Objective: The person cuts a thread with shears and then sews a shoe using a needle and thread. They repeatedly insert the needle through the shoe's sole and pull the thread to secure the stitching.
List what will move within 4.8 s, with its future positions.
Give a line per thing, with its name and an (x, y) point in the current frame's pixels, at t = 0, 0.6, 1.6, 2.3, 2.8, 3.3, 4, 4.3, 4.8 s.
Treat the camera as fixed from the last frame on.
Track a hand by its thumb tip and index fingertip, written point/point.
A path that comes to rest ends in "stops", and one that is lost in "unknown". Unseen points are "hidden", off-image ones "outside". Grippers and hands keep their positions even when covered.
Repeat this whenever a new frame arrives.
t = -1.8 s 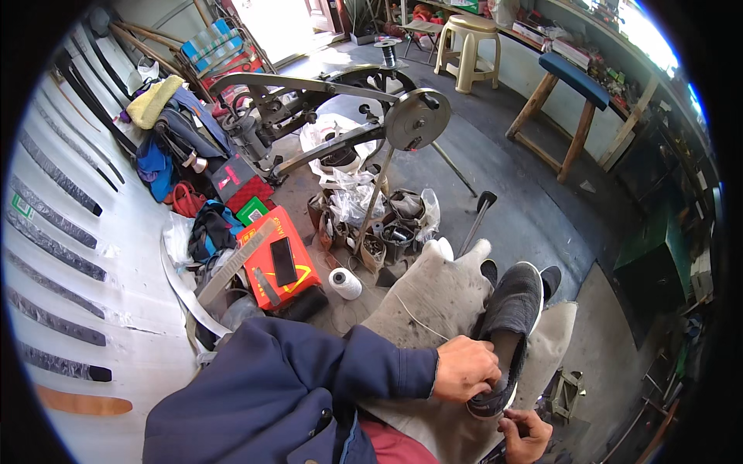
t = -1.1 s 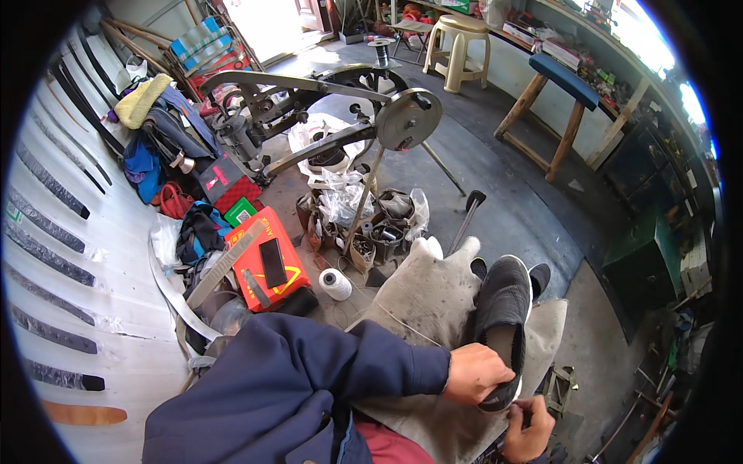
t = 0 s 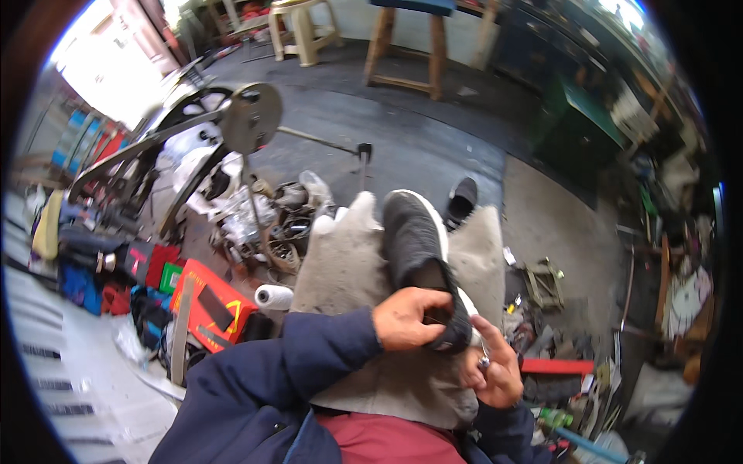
black slip-on shoe with white sole: (423, 264) (426, 272) (434, 268) (442, 273) (439, 273) (433, 269) (439, 269) (432, 273) (427, 274)
metal stitching awl needle: (484, 357) (481, 340) (478, 352) (476, 357) (499, 332) (509, 350) (492, 348) (479, 333) (475, 333)
white sewing thread: hidden (481, 319) (358, 308) (358, 308) (353, 307) (373, 311) (367, 309) (414, 313) (380, 294)
left hand: (442, 330)/(453, 321) (416, 313)/(402, 313) (454, 346)/(458, 326) (449, 321)/(448, 317) (448, 321)/(445, 315) (449, 347)/(450, 312) (448, 341)/(451, 311) (419, 320)/(428, 307) (316, 254)/(310, 271)
right hand: (506, 365)/(487, 325) (439, 344)/(473, 339) (465, 347)/(469, 347) (481, 361)/(481, 353) (494, 337)/(498, 319) (524, 341)/(502, 357) (463, 347)/(478, 333) (438, 343)/(475, 324) (436, 343)/(470, 333)

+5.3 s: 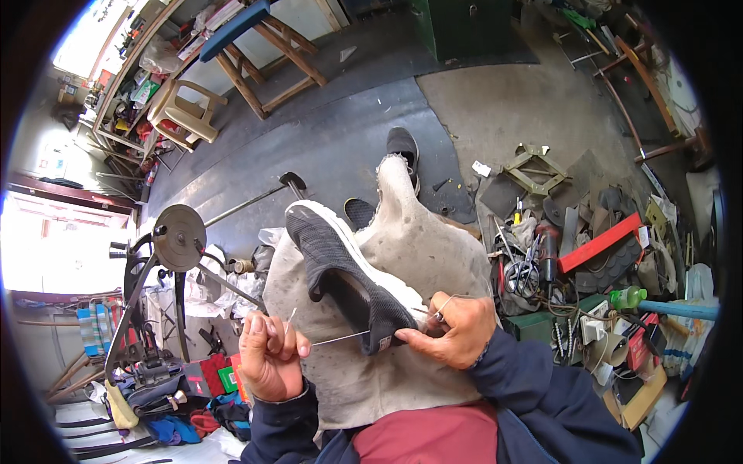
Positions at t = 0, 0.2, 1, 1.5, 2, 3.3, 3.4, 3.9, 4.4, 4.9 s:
black slip-on shoe with white sole: (353, 274) (345, 278) (358, 277) (358, 280) (357, 279) (340, 265) (341, 264) (337, 269) (345, 268) (352, 260)
metal stitching awl needle: (432, 314) (430, 315) (518, 252) (431, 332) (431, 330) (449, 305) (448, 305) (465, 298) (477, 294) (471, 298)
white sewing thread: (337, 339) (333, 340) (293, 337) (455, 304) (453, 302) (314, 338) (315, 338) (297, 343) (269, 361) (313, 338)
left hand: (248, 317)/(265, 333) (252, 320)/(263, 333) (406, 355)/(386, 327) (404, 335)/(401, 322) (406, 334)/(401, 317) (421, 321)/(403, 316) (422, 321)/(404, 315) (381, 306)/(394, 288) (343, 320)/(357, 325) (409, 300)/(407, 296)
right hand: (403, 337)/(441, 324) (403, 336)/(437, 324) (508, 254)/(508, 255) (446, 357)/(432, 331) (449, 354)/(431, 330) (448, 320)/(438, 306) (445, 317)/(437, 305) (457, 306)/(457, 299) (466, 302)/(466, 295) (460, 301)/(463, 296)

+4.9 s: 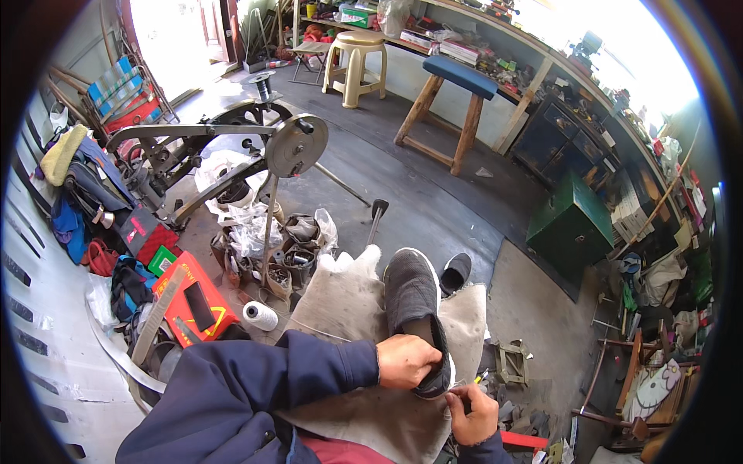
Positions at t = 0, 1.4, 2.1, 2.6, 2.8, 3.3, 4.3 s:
black slip-on shoe with white sole: (416, 316) (413, 319) (415, 327) (434, 331) stops
metal stitching awl needle: (460, 399) (491, 405) (446, 394) (441, 411) (436, 417) (430, 407) (446, 403)
white sewing thread: (325, 333) (452, 402) (389, 332) (357, 355) (355, 354) (350, 351) (348, 349)
left hand: (427, 371)/(425, 367) (422, 376)/(430, 369) (370, 275)/(359, 288) (426, 397)/(442, 399) (426, 391)/(440, 393) (431, 380)/(436, 377) (433, 374)/(437, 370)
right hand: (451, 396)/(456, 394) (523, 403)/(496, 414) (416, 388)/(447, 392) (452, 405)/(438, 403) (445, 411)/(432, 399) (431, 409)/(429, 400) (436, 400)/(443, 388)

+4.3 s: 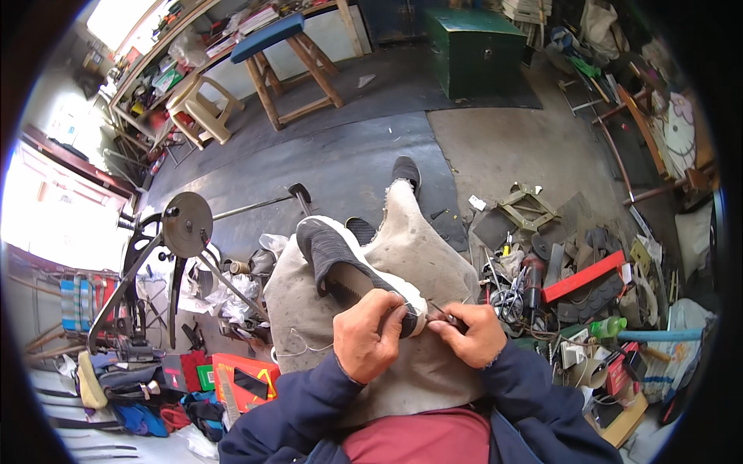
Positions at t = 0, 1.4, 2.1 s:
metal stitching awl needle: (453, 320) (428, 322) (471, 298)
white sewing thread: (306, 346) (315, 318) (435, 311)
left hand: (401, 311)/(400, 305) (217, 282)/(232, 286) (408, 341)/(403, 317)
right hand: (439, 325)/(438, 308) (396, 338)/(429, 326) (449, 298)/(459, 295)

